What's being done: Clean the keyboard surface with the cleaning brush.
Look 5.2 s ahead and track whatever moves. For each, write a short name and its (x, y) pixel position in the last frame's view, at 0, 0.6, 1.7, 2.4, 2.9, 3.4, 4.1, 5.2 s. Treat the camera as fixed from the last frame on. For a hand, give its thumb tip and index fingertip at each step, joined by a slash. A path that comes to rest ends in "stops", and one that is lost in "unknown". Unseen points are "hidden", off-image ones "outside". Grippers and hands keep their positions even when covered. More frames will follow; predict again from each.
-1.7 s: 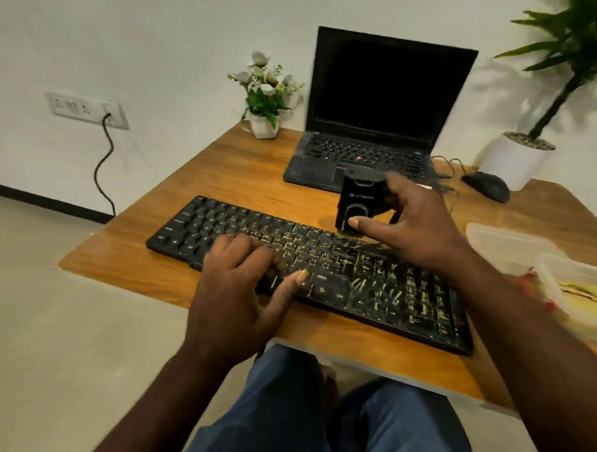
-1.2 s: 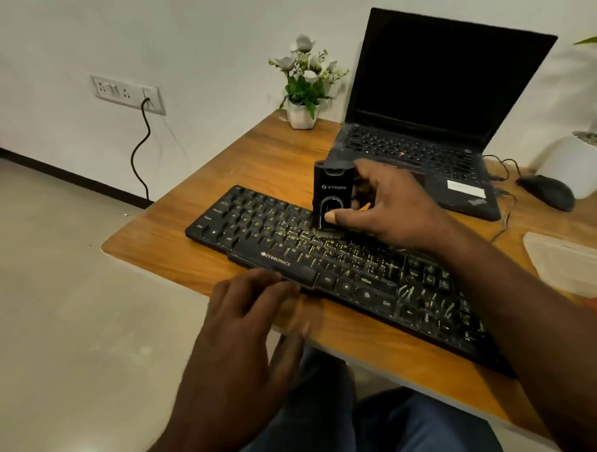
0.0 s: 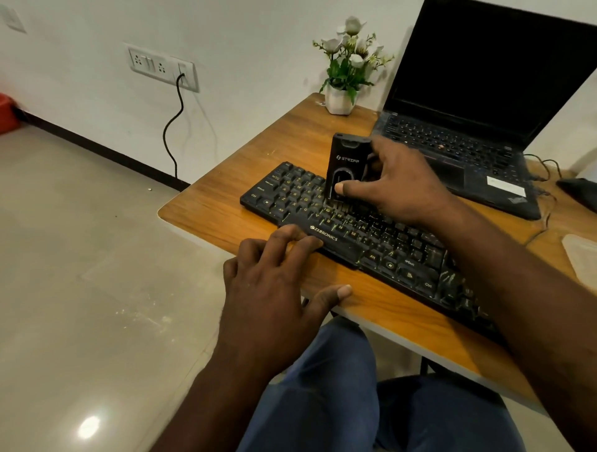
black cleaning brush: (348, 169) (342, 178) (323, 178) (366, 198) (337, 202) (380, 219) (332, 204) (386, 182)
left hand: (347, 285)/(320, 241) (321, 267)/(284, 214) (315, 265)/(284, 213) (314, 264)/(283, 212) (314, 265)/(286, 215) (313, 264)/(286, 215) (314, 265)/(286, 216) (312, 267)/(307, 227)
right hand: (339, 184)/(352, 147) (337, 195)/(344, 153) (311, 197)/(328, 165) (350, 225)/(364, 188) (322, 223)/(345, 191) (362, 243)/(382, 209) (314, 225)/(340, 198) (370, 206)/(384, 169)

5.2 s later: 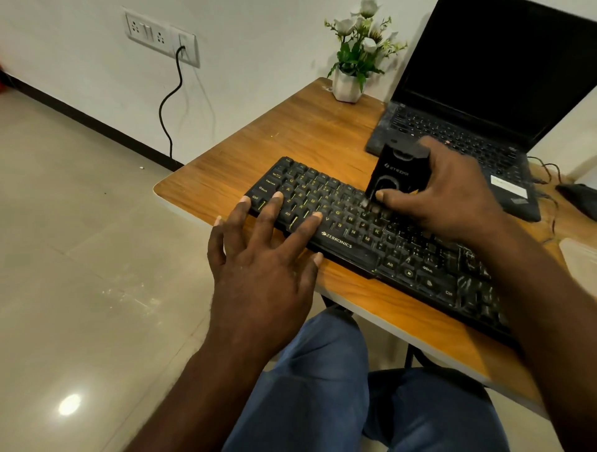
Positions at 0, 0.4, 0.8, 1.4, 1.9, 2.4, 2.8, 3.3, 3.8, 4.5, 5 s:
black cleaning brush: (396, 171) (388, 162) (408, 169) (412, 193) (426, 171) (425, 188) (425, 187) (412, 190) (426, 182) (421, 189) (401, 183)
left hand: (316, 254)/(312, 213) (312, 255)/(313, 210) (312, 255)/(313, 210) (312, 254)/(313, 210) (346, 281)/(374, 243) (351, 255)/(370, 244) (350, 254)/(365, 238) (350, 257)/(364, 234) stops
right hand: (378, 196)/(395, 159) (370, 185)/(389, 148) (389, 189)/(409, 153) (397, 217)/(410, 178) (407, 192)/(424, 153) (412, 209)/(419, 171) (410, 208)/(418, 170) (396, 208)/(408, 172) (408, 202)/(425, 163) (406, 209)/(419, 169) (389, 200)/(402, 163)

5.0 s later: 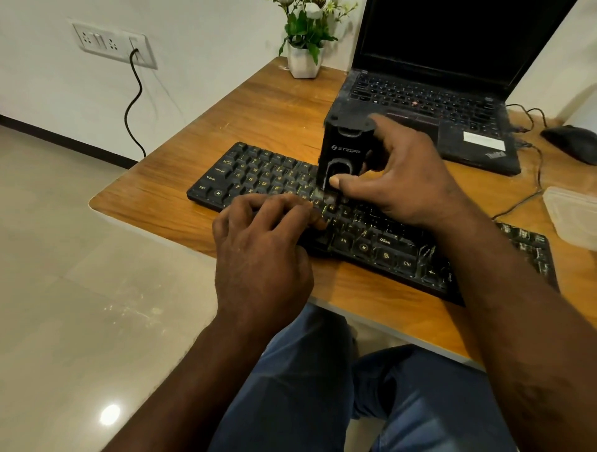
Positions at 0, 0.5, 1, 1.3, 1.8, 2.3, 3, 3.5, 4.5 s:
black cleaning brush: (345, 156) (379, 136) (368, 138) (364, 139) (368, 141) (303, 120) (299, 112) (293, 112) (302, 125)
left hand: (296, 242)/(313, 215) (296, 241)/(314, 216) (295, 243)/(314, 212) (295, 244)/(316, 216) (295, 244)/(316, 215) (297, 244)/(317, 219) (299, 244)/(316, 218) (298, 247)/(315, 215) (278, 218)/(285, 197)
right hand: (335, 176)/(344, 134) (365, 154)/(387, 111) (356, 155)/(375, 116) (352, 157)/(369, 120) (357, 158)/(374, 131) (295, 139)/(306, 114) (291, 132)/(301, 110) (282, 131)/(293, 97) (297, 143)/(298, 104)

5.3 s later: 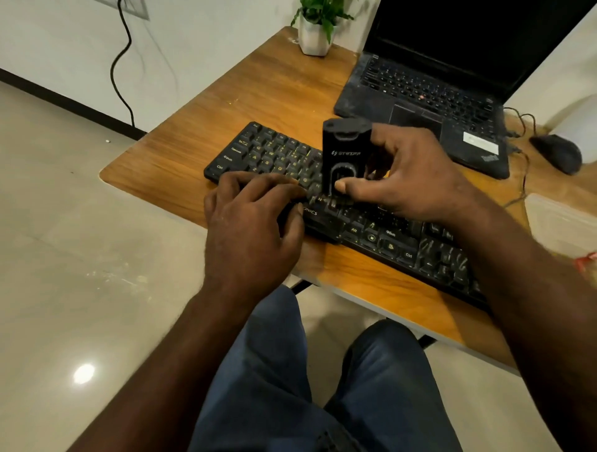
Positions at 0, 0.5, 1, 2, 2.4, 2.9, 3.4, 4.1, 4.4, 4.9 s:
black cleaning brush: (345, 159) (376, 178) (351, 182) (373, 192) (418, 201) (425, 206) (443, 218) (469, 227) (410, 210) (483, 216)
left hand: (298, 206)/(299, 186) (307, 207)/(300, 187) (305, 209)/(301, 189) (296, 206)/(300, 188) (296, 206)/(299, 188) (296, 207)/(299, 189) (296, 207)/(299, 189) (296, 209)/(304, 193) (374, 194)/(367, 175) (387, 202)/(375, 188)
right hand: (340, 182)/(338, 137) (366, 196)/(373, 149) (344, 199)/(350, 153) (361, 212)/(369, 163) (402, 224)/(410, 172) (407, 232)/(421, 176) (426, 243)/(441, 186) (451, 248)/(466, 194) (401, 235)/(413, 182) (466, 236)/(481, 192)

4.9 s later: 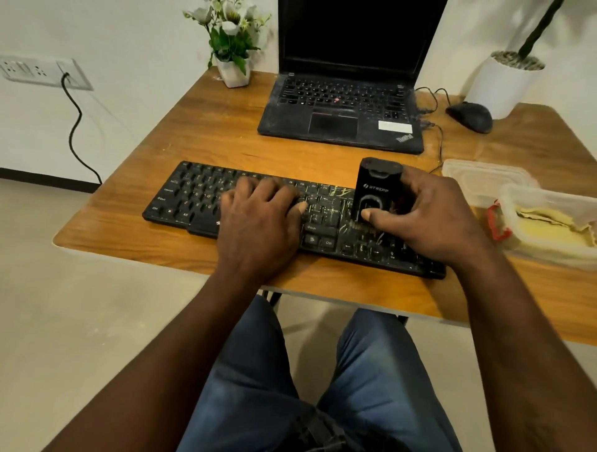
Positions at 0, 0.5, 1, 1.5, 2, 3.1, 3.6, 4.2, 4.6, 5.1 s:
black cleaning brush: (375, 193) (349, 161) (340, 151) (325, 157) (331, 149) (295, 181) (321, 162) (339, 180) (353, 167) (328, 171)
left hand: (298, 201)/(291, 191) (290, 204)/(292, 189) (290, 204)/(292, 188) (291, 206)/(291, 189) (290, 207)/(291, 190) (260, 203)/(266, 182) (257, 204)/(260, 170) (263, 203)/(266, 176) (278, 209)/(288, 193) (279, 208)/(288, 191)
right hand: (364, 213)/(370, 173) (343, 177)/(351, 136) (329, 168)/(338, 134) (318, 174)/(324, 142) (320, 167)/(330, 132) (291, 202)/(290, 164) (311, 181)/(320, 141) (333, 203)/(332, 163) (342, 189)/(350, 149) (322, 195)/(323, 157)

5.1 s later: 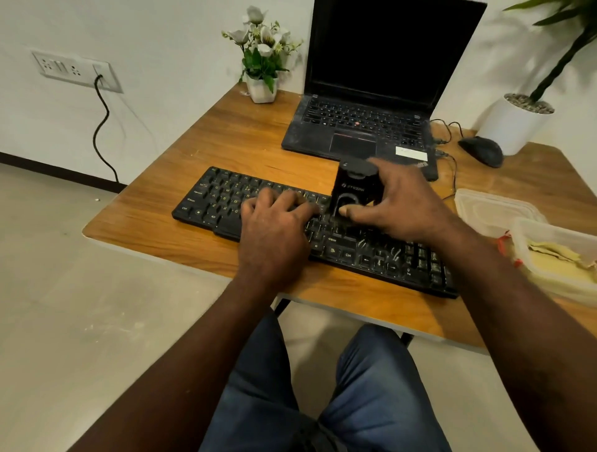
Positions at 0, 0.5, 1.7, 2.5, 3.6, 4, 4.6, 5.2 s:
black cleaning brush: (353, 190) (355, 209) (365, 177) (373, 174) (372, 177) (320, 164) (277, 153) (353, 166)
right hand: (345, 212)/(349, 176) (352, 228)/(348, 192) (356, 195)/(364, 161) (362, 191)/(370, 157) (364, 194)/(371, 162) (312, 184)/(316, 160) (271, 172)/(275, 149) (353, 186)/(348, 154)

